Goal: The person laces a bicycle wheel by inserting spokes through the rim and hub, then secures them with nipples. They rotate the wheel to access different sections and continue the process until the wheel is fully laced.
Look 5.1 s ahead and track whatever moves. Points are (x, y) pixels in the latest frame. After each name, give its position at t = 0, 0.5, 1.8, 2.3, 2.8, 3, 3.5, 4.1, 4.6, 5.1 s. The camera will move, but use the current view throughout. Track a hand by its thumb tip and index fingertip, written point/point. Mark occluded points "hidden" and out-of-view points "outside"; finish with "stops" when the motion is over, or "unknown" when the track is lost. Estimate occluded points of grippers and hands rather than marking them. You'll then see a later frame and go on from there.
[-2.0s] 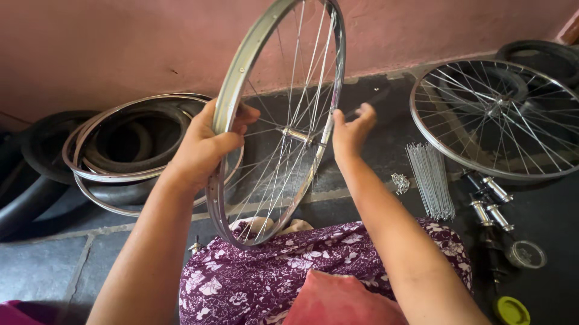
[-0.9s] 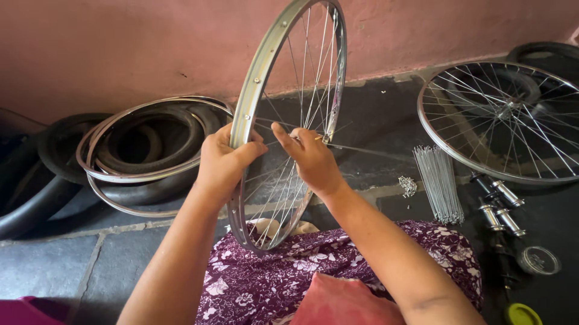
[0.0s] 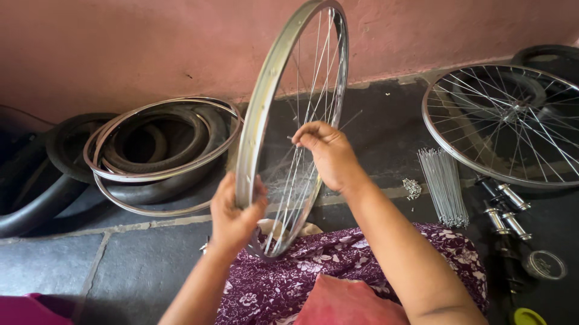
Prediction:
partly laced silver bicycle wheel: (300, 137) (304, 142) (306, 113) (331, 137) (333, 141) (328, 144) (316, 144) stops
small silver spoke nipple: hidden hidden hidden hidden hidden hidden (414, 226) (371, 190) (368, 189) (367, 185)
left hand: (263, 201)/(261, 190) (270, 191)/(282, 168) (235, 137)/(246, 120) (392, 191)/(383, 184) (374, 188)/(379, 187) (369, 181)/(375, 186) (362, 186)/(367, 189) (361, 185)/(366, 185) stops
right hand: (303, 138)/(299, 136) (291, 165)/(284, 158) (404, 175)/(401, 171) (348, 266)/(343, 262) (358, 274)/(353, 270) (357, 280)/(354, 276) (424, 236)/(419, 224) (376, 198)/(372, 188) (369, 195)/(369, 189) (368, 191)/(371, 185)

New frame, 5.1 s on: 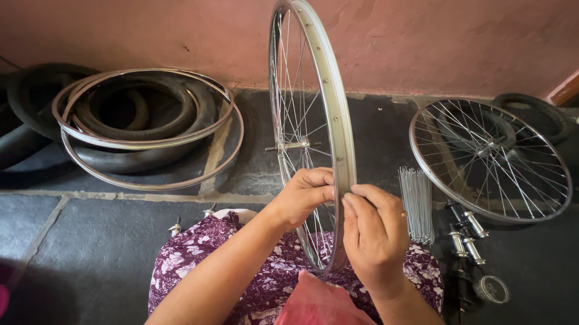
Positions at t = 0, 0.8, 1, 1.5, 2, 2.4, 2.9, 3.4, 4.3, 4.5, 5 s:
partly laced silver bicycle wheel: (300, 144) (301, 145) (302, 145) (301, 144) (303, 145) (303, 145) (282, 134) (282, 131) stops
left hand: (337, 192)/(342, 193) (339, 195)/(349, 194) (336, 195)/(347, 193) (332, 197)/(343, 185) (336, 198)/(347, 197) (336, 198)/(347, 196) (281, 177)/(277, 153) (232, 171)/(235, 149) (235, 177)/(248, 150) (241, 185)/(255, 160) (234, 204)/(242, 184)
right hand: (346, 199)/(350, 194) (344, 217)/(345, 206) (344, 242)/(363, 220) (329, 252)/(358, 234) (328, 252)/(353, 235) (328, 254)/(354, 237) (266, 268)/(279, 221) (295, 187)/(287, 170) (279, 130)/(269, 107) (273, 122)/(270, 111) (280, 123)/(274, 119)

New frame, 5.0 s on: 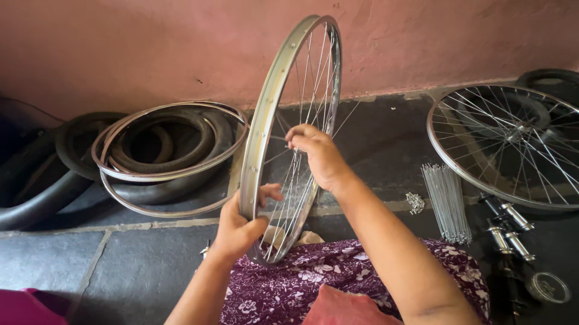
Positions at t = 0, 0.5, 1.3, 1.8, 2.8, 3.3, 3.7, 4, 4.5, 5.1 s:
partly laced silver bicycle wheel: (295, 144) (295, 146) (311, 142) (321, 120) (325, 143) (332, 150) (324, 153) stops
small silver spoke nipple: hidden hidden hidden hidden hidden hidden hidden (408, 259) (401, 218) (397, 215)
left hand: (260, 222)/(265, 202) (271, 190)/(248, 140) (261, 216)/(264, 180) (257, 159)/(270, 126) (335, 206)/(346, 191) (375, 215)/(382, 214) (372, 212)/(377, 211) (380, 212)/(384, 215) (383, 215)/(388, 214) (384, 213)/(391, 212)
right hand: (294, 139)/(288, 137) (291, 146)/(289, 138) (419, 205)/(415, 201) (413, 198)/(412, 201) (356, 263)/(354, 259) (372, 285)/(372, 280) (383, 279)/(382, 274) (418, 271)/(421, 261) (405, 225)/(407, 216) (401, 222)/(399, 215)

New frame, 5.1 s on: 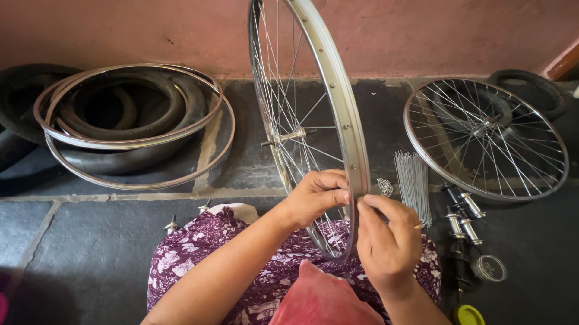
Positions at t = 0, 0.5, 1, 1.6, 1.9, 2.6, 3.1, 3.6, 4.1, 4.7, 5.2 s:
partly laced silver bicycle wheel: (297, 135) (293, 134) (297, 134) (294, 135) (295, 135) (295, 132) (299, 130) (274, 125) (274, 124) (278, 110) (272, 117)
small silver spoke nipple: (359, 200) (357, 204) (352, 206) (349, 208) (349, 206) hidden hidden hidden hidden hidden hidden
left hand: (348, 197)/(354, 196) (349, 197)/(355, 202) (346, 198)/(359, 203) (343, 205)/(352, 199) (343, 201)/(352, 201) (335, 179)/(331, 164) (345, 169)/(347, 168) (268, 168)/(259, 132) (221, 160)/(224, 119) (226, 147)/(236, 108) (234, 170)/(241, 137)
right hand: (362, 206)/(361, 200) (359, 217)/(355, 206) (352, 238)/(379, 211) (338, 246)/(373, 222) (337, 246)/(371, 220) (336, 246)/(364, 221) (337, 244)/(363, 219) (279, 253)/(278, 219) (290, 184)/(283, 167) (278, 120)/(272, 103) (261, 127)/(262, 121)

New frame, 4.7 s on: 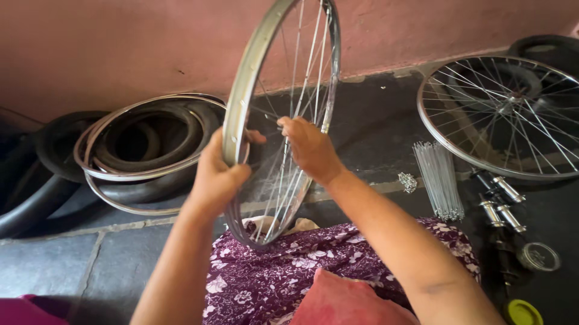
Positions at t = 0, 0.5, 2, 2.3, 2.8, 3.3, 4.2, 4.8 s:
partly laced silver bicycle wheel: (288, 126) (282, 134) (285, 137) (291, 122) (298, 105) (296, 108) (308, 138) (310, 140)
left hand: (244, 169)/(248, 131) (254, 189)/(256, 157) (244, 229)/(243, 189) (247, 199)/(245, 159) (243, 164)/(246, 122) (247, 173)/(250, 132) (346, 205)/(352, 198) (355, 197)/(362, 193)
right hand: (290, 134)/(281, 120) (275, 144)/(274, 138) (378, 167)/(378, 158) (414, 193)/(413, 188) (406, 175)/(409, 178) (396, 164)/(399, 163) (345, 271)/(343, 265) (363, 269)/(359, 263)

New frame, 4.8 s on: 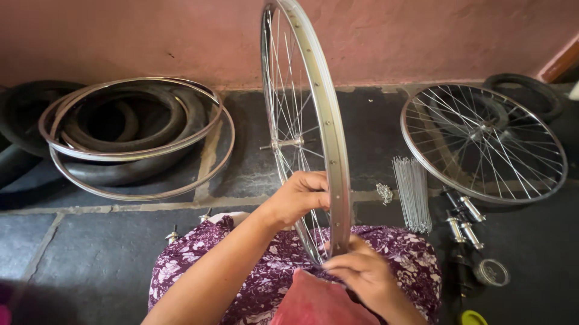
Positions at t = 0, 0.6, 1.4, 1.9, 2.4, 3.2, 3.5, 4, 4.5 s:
partly laced silver bicycle wheel: (295, 142) (295, 143) (291, 142) (291, 142) (292, 141) (292, 141) (291, 141) (288, 139) (275, 137)
small silver spoke nipple: hidden (350, 199) (341, 198) (336, 202) (336, 202) (333, 200) (332, 200) hidden hidden
left hand: (333, 202)/(339, 199) (335, 195)/(336, 197) (331, 195)/(336, 196) (331, 199)/(337, 192) (325, 197)/(337, 187) (327, 200)/(337, 187) (327, 198)/(338, 194) (271, 180)/(283, 154) (232, 193)/(237, 167)
right hand: (332, 273)/(329, 267) (350, 207)/(353, 200) (339, 202)/(344, 198) (341, 213)/(337, 204) (344, 219)/(337, 204) (322, 252)/(350, 230) (321, 252)/(348, 230) (281, 255)/(299, 211) (304, 165)/(303, 158)

